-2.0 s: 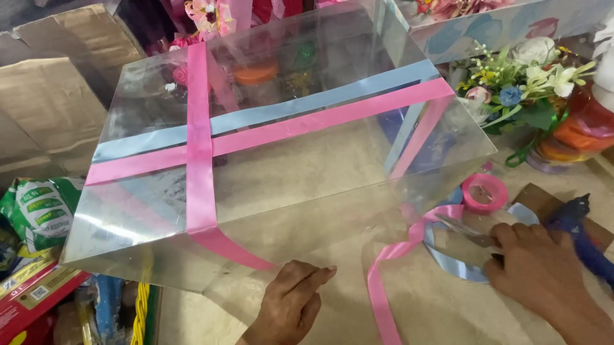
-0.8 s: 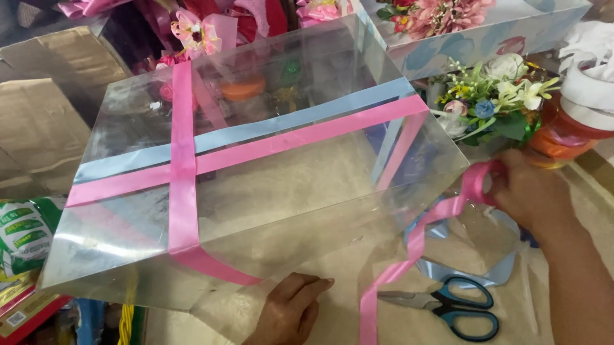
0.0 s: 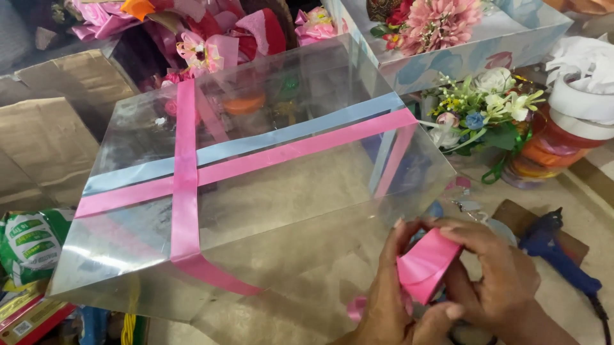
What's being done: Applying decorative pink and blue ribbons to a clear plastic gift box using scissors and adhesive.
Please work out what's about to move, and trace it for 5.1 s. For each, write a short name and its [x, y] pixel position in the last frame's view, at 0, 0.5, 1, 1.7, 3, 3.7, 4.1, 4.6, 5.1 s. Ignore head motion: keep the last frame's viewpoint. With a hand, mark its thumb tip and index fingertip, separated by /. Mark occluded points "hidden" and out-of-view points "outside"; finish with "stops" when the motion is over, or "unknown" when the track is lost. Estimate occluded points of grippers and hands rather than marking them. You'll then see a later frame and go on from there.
pink ribbon roll: [427, 265] [352, 265] [406, 264] [490, 241] [510, 78] [537, 105] [507, 160] [500, 164] [491, 164]
left hand: [451, 308]/[404, 222] [358, 285]/[329, 248] [391, 286]/[389, 236] [422, 300]/[392, 227] [400, 283]/[392, 235] [398, 281]/[396, 243] [406, 285]/[404, 250] [435, 297]/[439, 264] [483, 209]/[479, 187]
right hand: [448, 257]/[447, 233] [402, 312]/[394, 320] [440, 271]/[386, 225] [517, 256]/[504, 207] [518, 104]/[530, 83] [531, 125]/[552, 104] [507, 172]/[522, 157] [500, 185]/[514, 166] [500, 183]/[508, 163]

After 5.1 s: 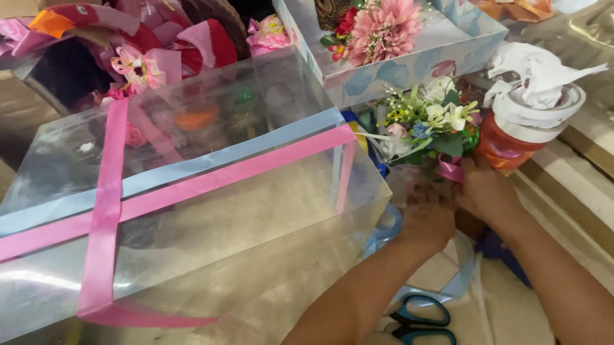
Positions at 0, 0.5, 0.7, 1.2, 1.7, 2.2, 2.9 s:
pink ribbon roll: [451, 170] [446, 170] [441, 171] [432, 177] [439, 183] stops
dark blue glue gun: [497, 249] [497, 249] [497, 249] [497, 249] [506, 240] [522, 263] [561, 275]
small brown cardboard piece: [470, 223] [470, 223] [470, 223] [470, 223] [470, 223] [501, 239] [527, 257]
left hand: [446, 215]/[441, 193] [424, 231]/[425, 203] [433, 228]/[424, 220] [420, 242]/[412, 206] [452, 222]/[439, 218] [475, 233]/[472, 234] [471, 271]/[466, 244]
right hand: [460, 189]/[466, 168] [460, 190]/[463, 174] [457, 189]/[454, 176] [439, 203]/[432, 186] [505, 262]/[513, 236] [529, 298]/[552, 296] [572, 298]/[594, 280]

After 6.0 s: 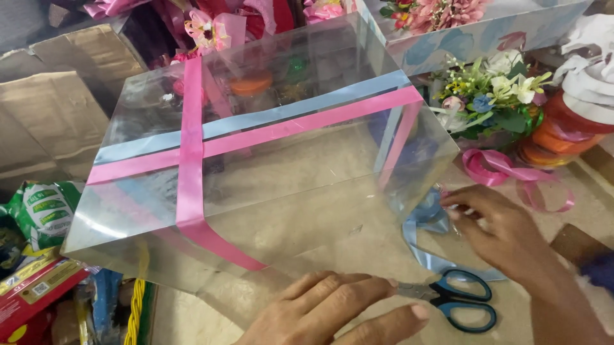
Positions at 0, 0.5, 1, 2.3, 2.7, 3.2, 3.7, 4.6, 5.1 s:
light blue ribbon roll: [430, 211] [437, 199] [486, 251] [385, 247] [410, 256] [450, 225] [414, 172] [292, 160] [318, 172]
left hand: [393, 336]/[420, 301] [406, 309]/[414, 260] [456, 271]/[435, 191] [336, 297]/[338, 303] [356, 331]/[372, 316] [333, 329]/[340, 330] [333, 258]/[337, 270] [286, 249]/[294, 236] [294, 264]/[302, 253]
right hand: [462, 217]/[450, 204] [444, 215]/[445, 205] [561, 322]/[543, 301] [430, 212]/[428, 201] [438, 240]/[420, 227] [484, 171]/[482, 165] [477, 81]/[474, 74] [327, 89]/[314, 78] [297, 224]/[288, 230]

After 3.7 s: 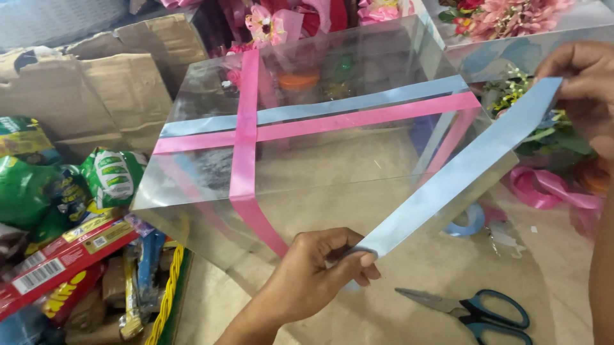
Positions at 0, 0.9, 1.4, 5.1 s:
clear plastic gift box: [321, 153] [321, 153] [321, 153] [350, 151]
light blue ribbon roll: [459, 182] [322, 161] [342, 181] [428, 216]
left hand: [371, 254]/[372, 266] [325, 238]/[332, 228] [330, 254]/[339, 245] [255, 188]/[253, 190]
right hand: [544, 94]/[541, 86] [389, 87]/[377, 75] [340, 216]/[329, 221] [527, 184]/[522, 180]

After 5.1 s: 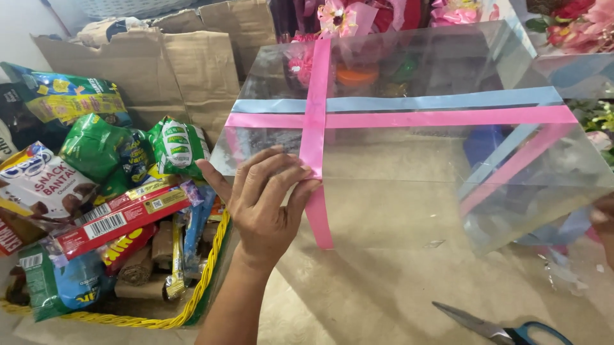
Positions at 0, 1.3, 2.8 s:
left hand: [313, 174]/[310, 176] [265, 248]/[219, 229] [268, 286]/[221, 259]
right hand: [588, 217]/[582, 212] [513, 244]/[530, 220] [535, 233]/[533, 205]

